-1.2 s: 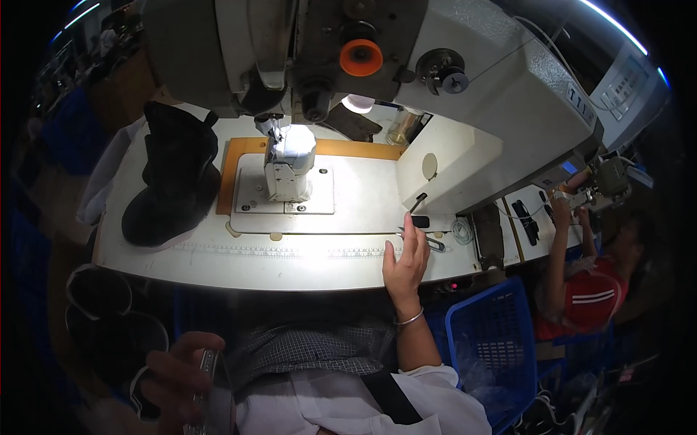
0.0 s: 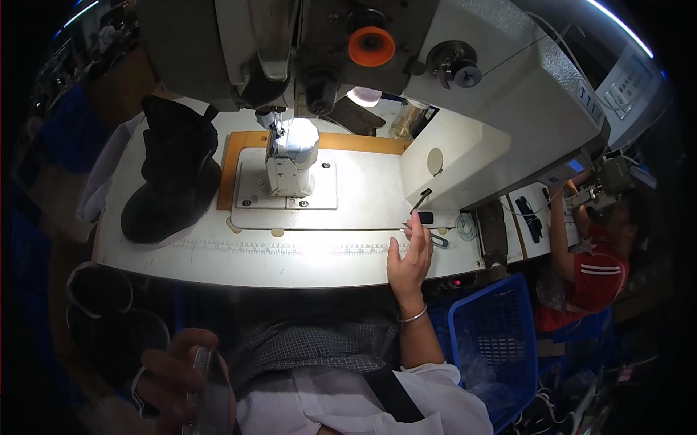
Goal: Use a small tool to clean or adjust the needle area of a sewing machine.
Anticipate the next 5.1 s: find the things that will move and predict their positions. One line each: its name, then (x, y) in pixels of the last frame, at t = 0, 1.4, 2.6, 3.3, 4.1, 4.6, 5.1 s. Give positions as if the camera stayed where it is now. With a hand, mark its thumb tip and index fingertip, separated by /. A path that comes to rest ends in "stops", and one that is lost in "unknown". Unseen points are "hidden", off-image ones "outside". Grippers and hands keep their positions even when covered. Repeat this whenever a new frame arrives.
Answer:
smartphone in clear case: (210, 389) (211, 397) (163, 431) (204, 398) (222, 383) (225, 393) (225, 394)
left hand: (190, 416)/(188, 410) (203, 420)/(182, 412) outside outside (210, 399)/(192, 396) (209, 409)/(177, 385) (197, 410)/(192, 389)
right hand: (395, 240)/(415, 212) (392, 239)/(420, 210) (399, 238)/(423, 210) (396, 238)/(421, 211) (393, 241)/(414, 215) (398, 242)/(416, 219) (353, 255)/(358, 235)

